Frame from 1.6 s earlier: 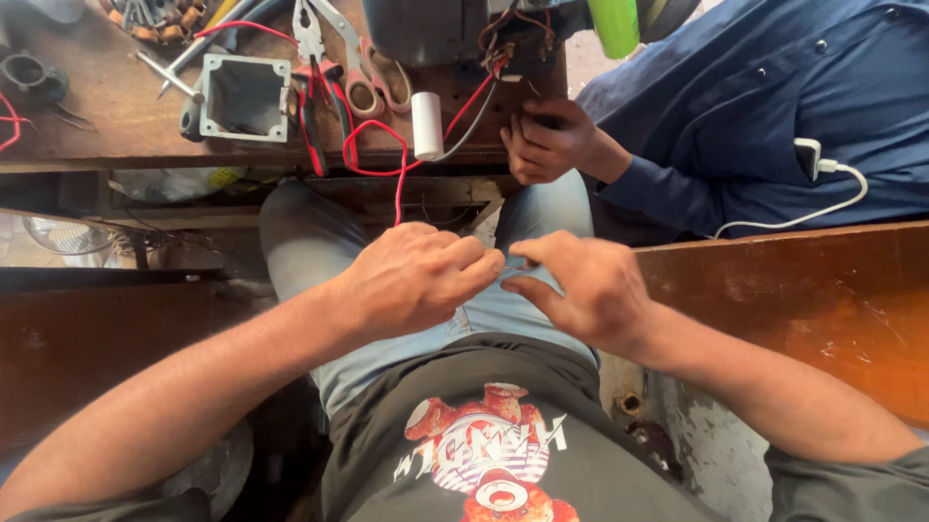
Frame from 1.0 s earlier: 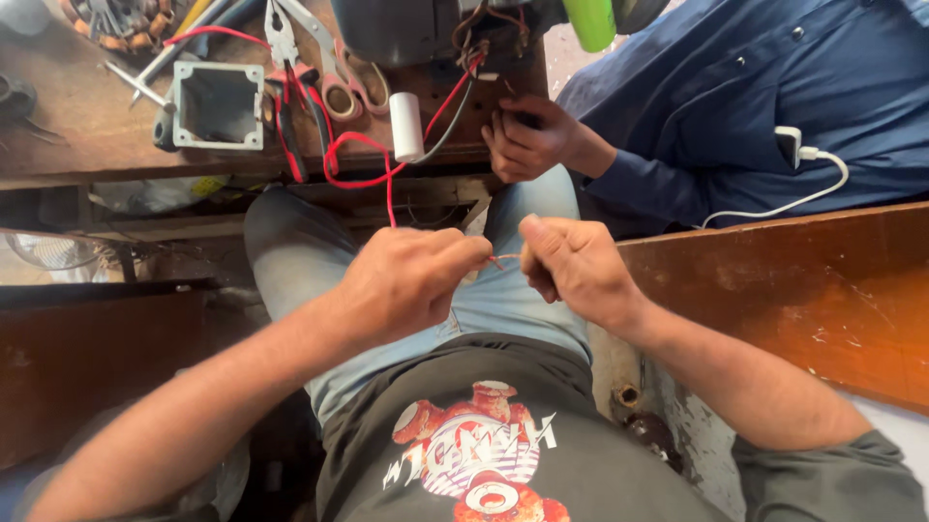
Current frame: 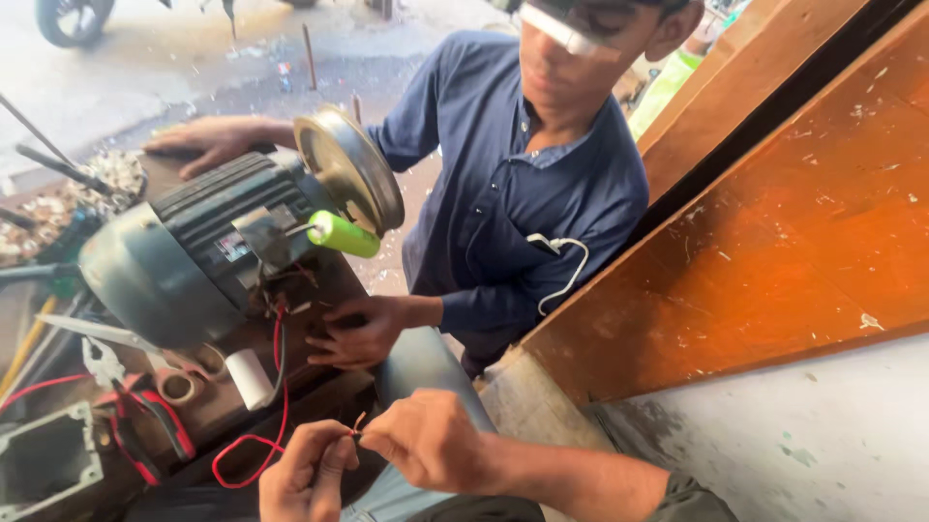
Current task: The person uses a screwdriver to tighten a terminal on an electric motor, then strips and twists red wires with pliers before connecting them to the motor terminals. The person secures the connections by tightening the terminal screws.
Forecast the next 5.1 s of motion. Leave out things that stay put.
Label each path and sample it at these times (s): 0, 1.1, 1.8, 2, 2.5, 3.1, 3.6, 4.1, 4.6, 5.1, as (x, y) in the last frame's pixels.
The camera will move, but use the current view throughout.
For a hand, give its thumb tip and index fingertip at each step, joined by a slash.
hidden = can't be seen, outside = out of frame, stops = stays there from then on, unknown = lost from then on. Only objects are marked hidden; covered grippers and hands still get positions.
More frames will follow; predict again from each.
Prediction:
red wire lead: (254, 447) (245, 463) (250, 459) (241, 483) (174, 469) (331, 365) (333, 444) (395, 429) (334, 453) (314, 420)
left hand: (347, 440)/(347, 432) (331, 460)/(332, 455) (359, 483)/(358, 471) (344, 488)/(352, 480) (271, 364)/(280, 353) (322, 317)/(327, 316) (296, 305)/(291, 311) (295, 307)/(287, 316) outside (371, 464)/(367, 450)
right hand: (363, 431)/(372, 412) (360, 460)/(362, 434) (391, 425)/(395, 467) (396, 395)/(381, 424) outside/(336, 500) (311, 472)/(294, 431) outside/(371, 512) (452, 460)/(441, 486) (403, 506)/(399, 496) (219, 400)/(221, 386)

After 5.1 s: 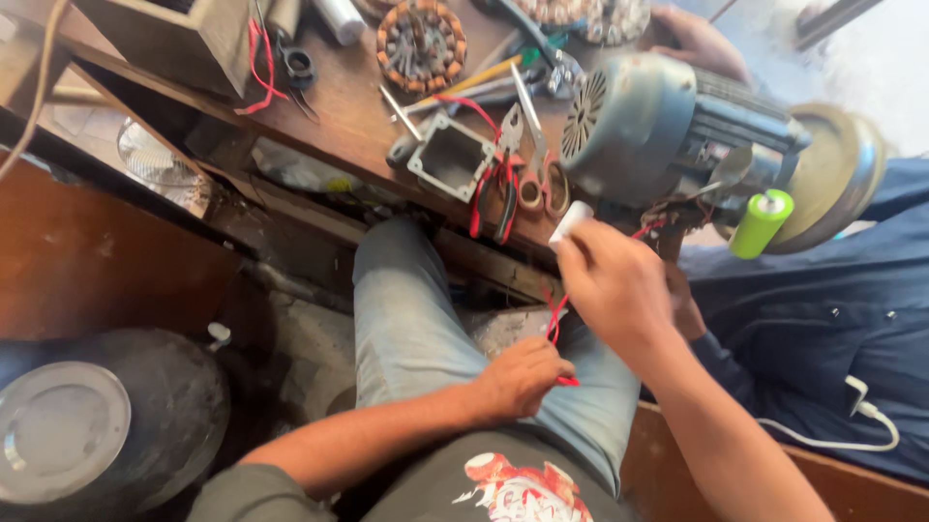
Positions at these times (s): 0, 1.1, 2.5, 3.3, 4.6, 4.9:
red wire lead: (556, 316) (579, 289) (576, 267) (553, 263) (583, 329) (583, 329)
short red wire piece: hidden hidden hidden hidden (384, 390) (428, 356)
metal snips with grey handles: (549, 55) outside (571, 377) (585, 399) (450, 109) (455, 98)
left hand: (556, 384)/(571, 376) (560, 365)/(565, 355) (546, 302)/(554, 314) (565, 315)/(584, 308) (352, 394)/(365, 400) (385, 457)/(387, 443)
right hand: (569, 251)/(573, 243) outside (525, 470)/(577, 357) (578, 517)/(551, 430) (422, 141)/(507, 78) (455, 292)/(439, 291)

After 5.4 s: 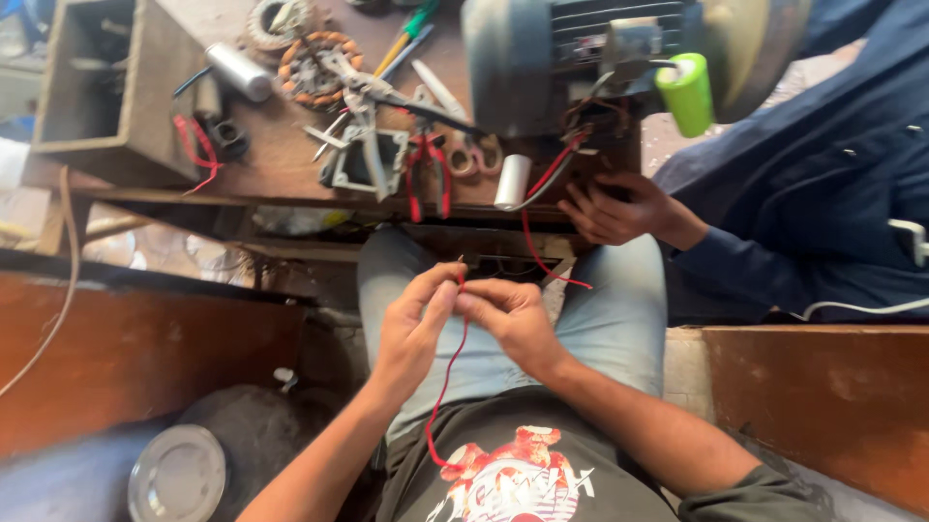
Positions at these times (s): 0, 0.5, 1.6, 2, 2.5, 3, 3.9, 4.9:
short red wire piece: (450, 365) (493, 348) (575, 190) (575, 195) (584, 193) (580, 196) (571, 200) (591, 195)
small white insulating sleeve: (588, 151) (588, 151) (588, 151) (588, 151) (588, 151) (603, 165) (597, 168) (596, 166)
left hand: (444, 287)/(456, 274) (582, 239)/(580, 236) (573, 189)/(575, 178) (572, 195)/(578, 184) (575, 196)/(580, 186) (585, 191)/(595, 157) (574, 189)/(588, 158) (587, 189)/(604, 145)
right hand: (466, 301)/(454, 292) (628, 177)/(633, 163) (596, 201)/(604, 189) (622, 200)/(622, 194) (610, 216)/(603, 202) (629, 187)/(630, 175) (649, 170)/(644, 164) (665, 146)/(662, 135)

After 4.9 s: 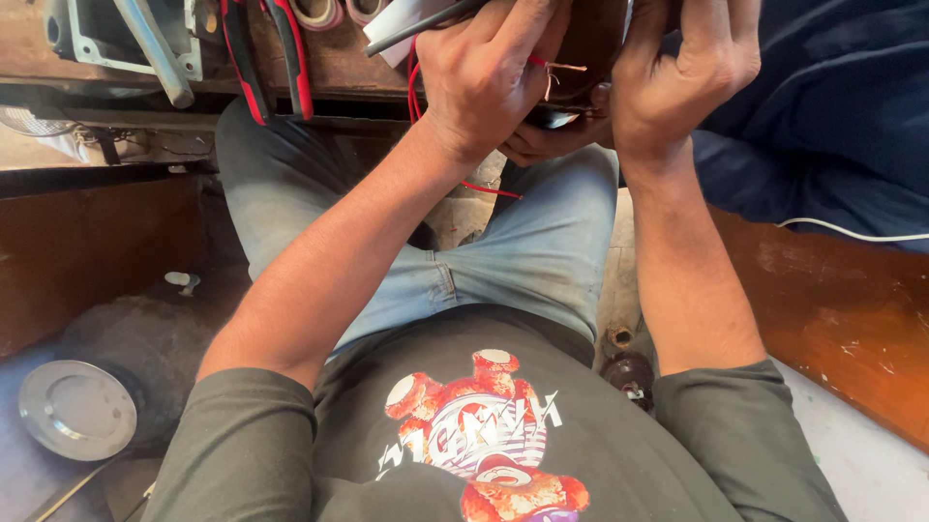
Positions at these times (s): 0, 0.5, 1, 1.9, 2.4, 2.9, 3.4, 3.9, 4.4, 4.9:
short red wire piece: (534, 61) (510, 206) (499, 196) (443, 180) (465, 232) (345, 223) (449, 270) (447, 281) stops
small white insulating sleeve: (542, 14) (541, 12) outside (583, 66) (523, 228) (528, 249) (533, 268) (525, 266) (524, 269) (515, 253)
left hand: (529, 46)/outside (527, 211)/(536, 159) (490, 237)/(511, 191) (438, 191)/(465, 186) (465, 229)/(473, 217) (425, 295)/(451, 278) (459, 276)/(467, 263) (464, 285)/(471, 271) (468, 283)/(465, 261) (453, 289)/(449, 229)
right hand: outside (600, 63)/(614, 41) (535, 14)/outside (579, 70)/(581, 71) (480, 267)/(495, 227) (481, 272)/(468, 294) (542, 274)/(551, 240) (537, 272)/(539, 246) (528, 276)/(534, 254) (518, 250)/(508, 248)

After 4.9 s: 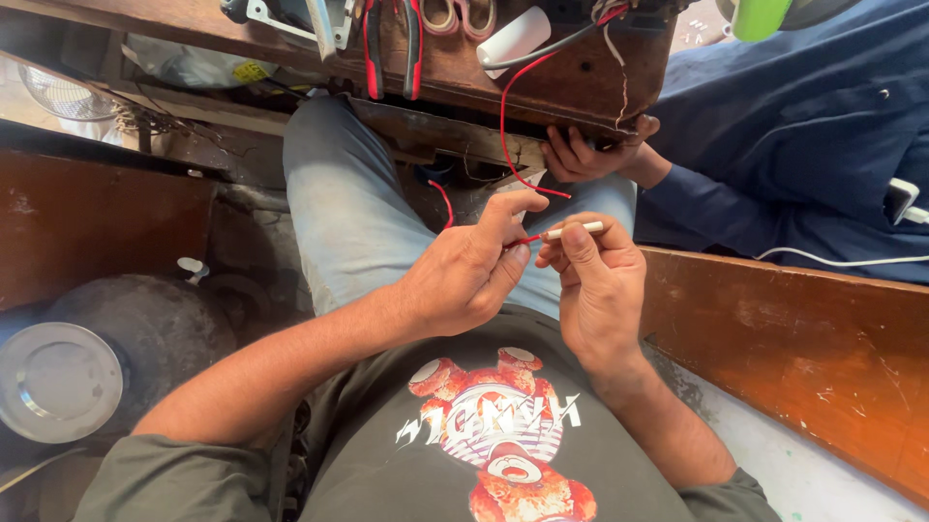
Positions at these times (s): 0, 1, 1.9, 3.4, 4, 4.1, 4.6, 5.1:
short red wire piece: (523, 241) (594, 124) (609, 113) (619, 105) (621, 102) stops
small white insulating sleeve: (575, 231) (613, 139) (586, 147) (617, 128) (618, 124) (620, 123) (626, 123) (620, 111)
left hand: (524, 250)/(532, 194) (586, 94)/(614, 78) (582, 94)/(620, 80) (576, 97)/(619, 79) (581, 94)/(623, 77) stops
right hand: (578, 227)/(567, 227) (597, 130)/(611, 115) (600, 156)/(593, 143) (633, 135)/(634, 134) (635, 134)/(630, 136) (637, 135)/(631, 136) (649, 131)/(633, 134) (639, 125)/(621, 132)

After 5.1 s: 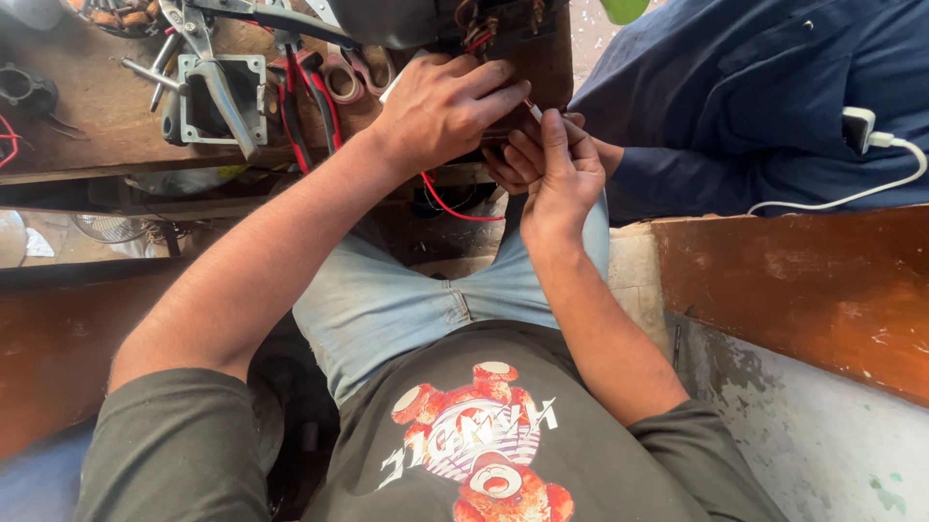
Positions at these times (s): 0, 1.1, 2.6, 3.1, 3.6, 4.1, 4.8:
short red wire piece: (525, 101) (521, 82) (518, 67) (511, 63) (485, 70) (492, 67) (500, 63)
small white insulating sleeve: (536, 113) (534, 91) (521, 67) (519, 67) (523, 63) hidden hidden
left hand: (493, 111)/(521, 85) (495, 90)/(505, 66) (489, 91)/(512, 54) (490, 84)/(499, 29) (469, 118)/(456, 76) (501, 47)/(511, 35) (497, 52)/(491, 67)
right hand: (556, 121)/(544, 132) (542, 92)/(531, 106) (524, 72)/(527, 59) (530, 79)/(531, 65) (522, 75)/(523, 53) (536, 65)/(531, 57) (521, 60)/(520, 59)

